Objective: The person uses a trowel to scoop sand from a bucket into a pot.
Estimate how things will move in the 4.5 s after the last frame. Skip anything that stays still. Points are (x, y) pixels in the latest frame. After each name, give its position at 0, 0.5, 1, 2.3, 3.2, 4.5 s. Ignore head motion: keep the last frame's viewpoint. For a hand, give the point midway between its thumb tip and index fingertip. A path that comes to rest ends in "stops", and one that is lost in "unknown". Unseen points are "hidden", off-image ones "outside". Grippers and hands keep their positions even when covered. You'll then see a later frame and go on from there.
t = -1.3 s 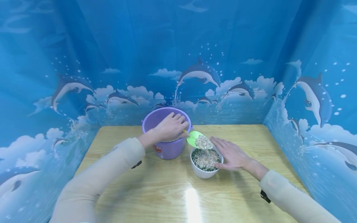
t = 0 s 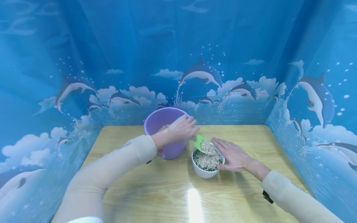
green trowel with wooden handle: (196, 139) (200, 140) (203, 142) (195, 141) (182, 136) (163, 123)
left hand: (196, 135) (199, 136) (202, 139) (193, 136) (176, 133) (158, 120)
right hand: (213, 153) (213, 154) (213, 153) (213, 153) (213, 154) (193, 131)

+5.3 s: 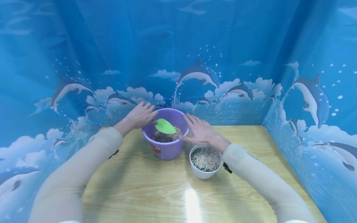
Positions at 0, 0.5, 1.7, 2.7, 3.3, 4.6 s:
green trowel with wooden handle: (158, 123) (158, 121) (155, 120) (159, 124) (163, 129) (167, 130)
left hand: (155, 118) (155, 117) (153, 113) (158, 117) (161, 123) (165, 126)

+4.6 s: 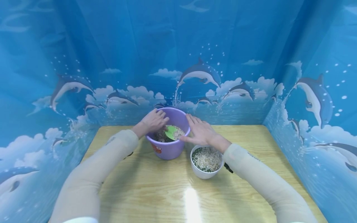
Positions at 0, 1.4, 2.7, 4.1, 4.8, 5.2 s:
green trowel with wooden handle: (168, 129) (161, 124) (162, 124) (178, 135) (185, 139) (187, 139)
left hand: (165, 126) (156, 121) (157, 122) (173, 133) (179, 137) (182, 136)

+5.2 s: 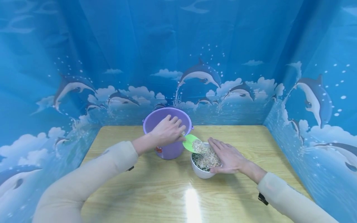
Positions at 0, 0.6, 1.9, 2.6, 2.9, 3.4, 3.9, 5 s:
green trowel with wooden handle: (187, 139) (189, 139) (188, 143) (187, 141) (183, 138) (176, 133) (171, 130) (162, 125)
left hand: (183, 136) (184, 136) (186, 132) (184, 134) (178, 135) (170, 130) (165, 127) (157, 122)
right hand: (209, 155) (211, 155) (211, 155) (211, 155) (211, 155) (211, 155) (211, 155) (194, 136)

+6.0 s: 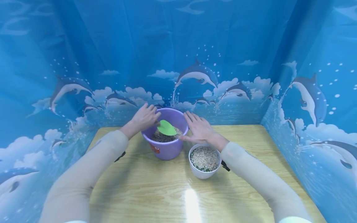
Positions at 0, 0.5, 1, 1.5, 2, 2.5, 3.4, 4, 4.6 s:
green trowel with wooden handle: (160, 125) (159, 124) (157, 122) (159, 123) (163, 125) (163, 128) stops
left hand: (157, 121) (156, 120) (154, 117) (156, 117) (161, 120) (162, 123) (165, 128) (164, 127) (163, 125)

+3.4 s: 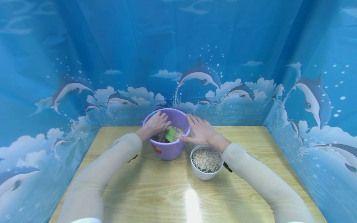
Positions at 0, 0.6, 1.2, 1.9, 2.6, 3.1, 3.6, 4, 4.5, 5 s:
green trowel with wooden handle: (168, 130) (168, 130) (167, 129) (165, 127) (163, 126) (164, 126) (165, 126) (169, 128) (175, 133) (179, 141)
left hand: (166, 128) (166, 127) (165, 125) (161, 125) (158, 125) (159, 124) (160, 125) (164, 126) (170, 131) (175, 138)

